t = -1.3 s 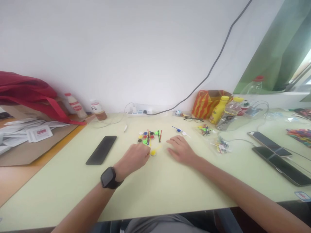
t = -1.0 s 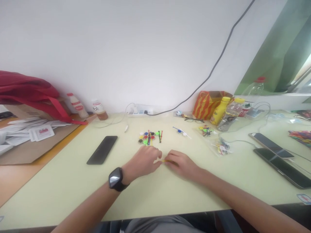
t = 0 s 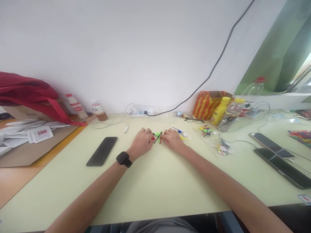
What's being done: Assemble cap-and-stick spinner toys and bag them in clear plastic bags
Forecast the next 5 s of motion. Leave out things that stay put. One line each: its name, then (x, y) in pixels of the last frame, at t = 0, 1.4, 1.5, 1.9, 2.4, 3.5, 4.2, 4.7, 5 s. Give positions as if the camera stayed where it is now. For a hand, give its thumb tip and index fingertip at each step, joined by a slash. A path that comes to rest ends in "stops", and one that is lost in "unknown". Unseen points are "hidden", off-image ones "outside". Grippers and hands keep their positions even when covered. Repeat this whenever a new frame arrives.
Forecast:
red stick: (161, 139) (168, 150) (168, 150) (167, 152) (169, 150) stops
red cap: (153, 138) (167, 151) (167, 152) (167, 154) (167, 149) stops
left hand: (153, 139)/(154, 140) (169, 154)/(170, 150) (168, 153)/(169, 150) (168, 155)/(170, 153) (168, 152)/(167, 148) (167, 152)/(166, 149) (168, 154)/(168, 150) (167, 150)/(165, 148) (167, 151)/(166, 148)
right hand: (163, 138)/(161, 139) (173, 151)/(171, 152) (174, 150)/(173, 152) (174, 148)/(173, 148) (178, 147)/(172, 143) (174, 147)/(174, 138) (170, 154)/(170, 150) (175, 143)/(174, 148) (177, 143)/(180, 150)

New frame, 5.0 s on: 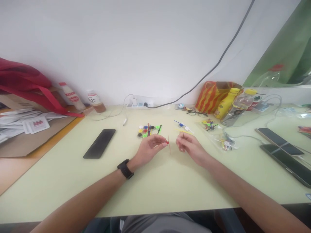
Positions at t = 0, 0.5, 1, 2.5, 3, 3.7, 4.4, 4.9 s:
red stick: (169, 144) (169, 145) (167, 142) (172, 150) (182, 136) stops
red cap: (167, 143) (169, 144) (166, 141) (174, 149) (184, 135) hidden hidden hidden
black stick: (159, 130) (159, 130) (159, 130) (159, 130) (159, 132) (161, 140) (149, 129) (147, 131)
left hand: (167, 145)/(166, 142) (168, 147)/(168, 144) (166, 145)/(165, 141) (157, 140)/(158, 138) (158, 141)/(159, 137) (157, 141)/(163, 141) (148, 130)/(152, 129) (147, 132)/(152, 131)
right hand: (178, 137)/(181, 144) (172, 146)/(171, 140) (179, 138)/(191, 155) (173, 150)/(175, 153) (180, 136)/(182, 140) (176, 140)/(176, 141) (176, 144)/(176, 146) (176, 145)/(176, 148)

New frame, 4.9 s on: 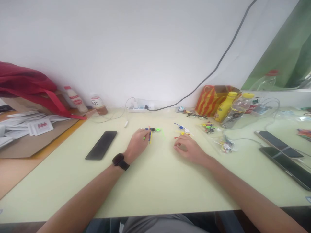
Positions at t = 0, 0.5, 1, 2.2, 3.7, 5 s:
black stick: (148, 133) (150, 133) (158, 140) (167, 147) stops
black cap: (153, 129) (155, 130) (162, 142) (167, 148) stops
left hand: (148, 134)/(153, 133) (150, 135)/(154, 134) (153, 139)/(156, 142) (164, 148)/(168, 150) (160, 142)/(165, 141) (160, 141)/(163, 138)
right hand: (176, 148)/(176, 150) (176, 148)/(177, 150) (176, 148)/(174, 147) (172, 147)/(171, 149) (179, 137)/(189, 153) (177, 145)/(177, 148)

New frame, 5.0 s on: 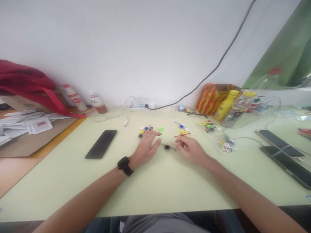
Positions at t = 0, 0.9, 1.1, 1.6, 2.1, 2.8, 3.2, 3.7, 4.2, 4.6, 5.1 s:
left hand: (160, 140)/(163, 137) (161, 140)/(164, 138) (162, 141)/(164, 138) (159, 138)/(164, 136) (168, 149)/(168, 146) (166, 146)/(164, 144) (169, 150)/(168, 147) (167, 148)/(165, 145) (169, 150)/(166, 146) (167, 147)/(165, 145) (167, 147)/(165, 145)
right hand: (177, 144)/(177, 147) (172, 153)/(166, 149) (172, 154)/(167, 149) (174, 148)/(169, 146) (177, 144)/(173, 140) (177, 145)/(185, 156) (171, 152)/(173, 148) (178, 143)/(185, 158) (171, 150)/(173, 147) (173, 148)/(171, 141) (175, 146)/(185, 156)

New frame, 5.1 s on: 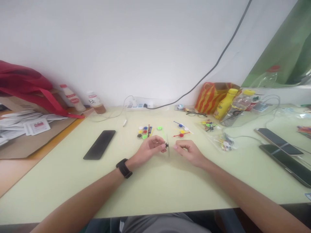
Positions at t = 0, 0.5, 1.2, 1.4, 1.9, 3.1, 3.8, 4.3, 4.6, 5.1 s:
right hand: (174, 146)/(184, 155) (170, 150)/(171, 148) (172, 146)/(177, 150) (170, 150)/(172, 148) (174, 146)/(173, 135) (175, 140)/(185, 155) (172, 148)/(173, 131) (175, 142)/(186, 157) (175, 142)/(171, 139) (170, 149)/(173, 147)

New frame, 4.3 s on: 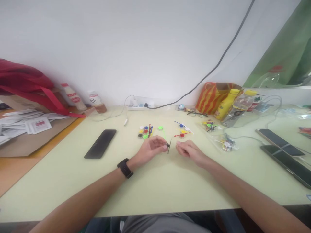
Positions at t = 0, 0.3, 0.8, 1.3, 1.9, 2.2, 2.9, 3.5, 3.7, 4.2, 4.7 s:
right hand: (176, 142)/(187, 157) (176, 142)/(172, 139) (171, 149)/(174, 147) (173, 144)/(173, 132) (171, 148)/(172, 143) (172, 148)/(172, 141) (174, 148)/(170, 138) (173, 147)/(175, 146) (170, 150)/(172, 145) (176, 143)/(173, 147) (171, 150)/(172, 145)

